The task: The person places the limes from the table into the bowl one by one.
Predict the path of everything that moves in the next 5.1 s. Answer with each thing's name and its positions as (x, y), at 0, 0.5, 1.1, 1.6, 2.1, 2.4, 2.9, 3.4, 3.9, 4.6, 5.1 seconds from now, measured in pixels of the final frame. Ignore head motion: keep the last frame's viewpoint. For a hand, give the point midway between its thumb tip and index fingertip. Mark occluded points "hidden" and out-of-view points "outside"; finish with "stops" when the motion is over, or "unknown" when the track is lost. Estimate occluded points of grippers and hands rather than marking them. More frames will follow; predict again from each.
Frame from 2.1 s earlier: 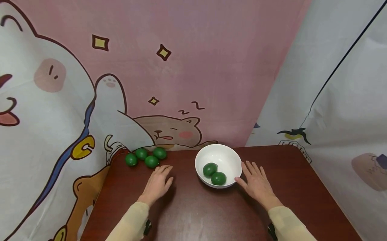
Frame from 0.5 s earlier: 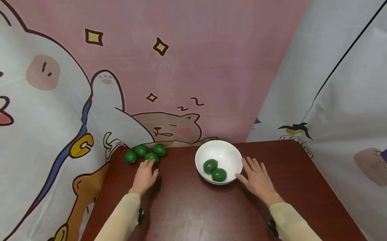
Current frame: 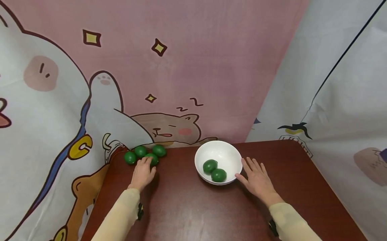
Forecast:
green lime: (151, 159) (152, 159) (152, 159) (154, 161) (155, 164) (155, 166) (157, 168) (159, 171) (160, 173) (162, 174) (165, 173)
left hand: (157, 162) (156, 160) (157, 159) (158, 162) (160, 164) (161, 166) (162, 169) (163, 171) (163, 173) (165, 175) (169, 173)

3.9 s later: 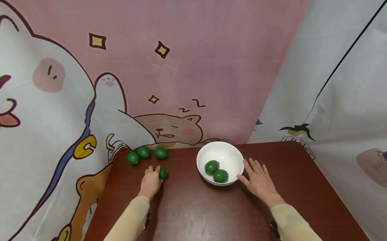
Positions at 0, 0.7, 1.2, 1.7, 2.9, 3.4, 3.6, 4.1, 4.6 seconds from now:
green lime: (162, 173) (164, 175) (167, 173) (174, 169) (186, 161) (191, 159) (193, 159) (198, 157) (202, 156)
left hand: (165, 173) (167, 175) (171, 173) (178, 168) (190, 161) (196, 159) (198, 158) (202, 156) (206, 155)

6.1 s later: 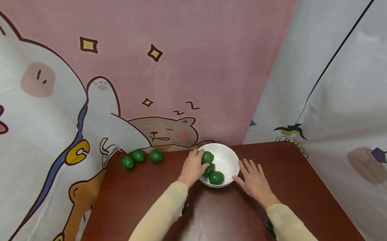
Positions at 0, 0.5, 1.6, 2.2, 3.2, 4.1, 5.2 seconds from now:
left hand: (211, 158) (211, 157) (211, 155) (212, 156) (212, 157) (210, 157) (195, 160)

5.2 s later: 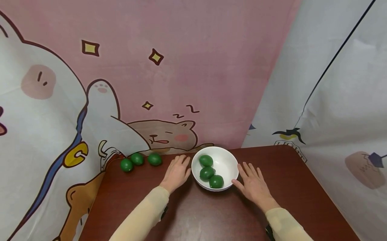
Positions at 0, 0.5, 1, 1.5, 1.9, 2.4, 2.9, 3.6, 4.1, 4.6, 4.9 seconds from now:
green lime: (155, 159) (155, 159) (155, 159) (155, 159) (155, 159) (155, 159) (156, 159) (156, 159) (158, 160) (159, 163) (160, 165)
left hand: (194, 163) (184, 165) (172, 166) (164, 166) (161, 164) (159, 162) (160, 159) (160, 159) (162, 160) (163, 163) (164, 165)

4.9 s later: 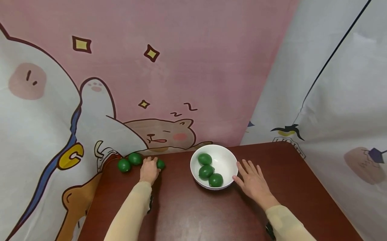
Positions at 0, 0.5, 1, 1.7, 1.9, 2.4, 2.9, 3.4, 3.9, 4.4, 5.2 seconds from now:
green lime: (158, 165) (160, 167) (163, 171) (165, 175) (167, 175) (171, 173) (175, 167) (183, 163) (190, 162) (197, 162) (210, 163)
left hand: (162, 164) (164, 167) (166, 170) (169, 174) (170, 174) (175, 171) (179, 165) (187, 162) (194, 161) (202, 161) (215, 163)

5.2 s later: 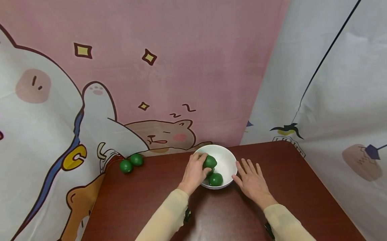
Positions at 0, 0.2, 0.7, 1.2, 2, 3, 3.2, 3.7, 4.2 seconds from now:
green lime: (209, 162) (212, 164) (219, 166) (224, 168) stops
left hand: (214, 162) (216, 163) (224, 165) (228, 167) (232, 167) (232, 167) (230, 167) (228, 168) (226, 168)

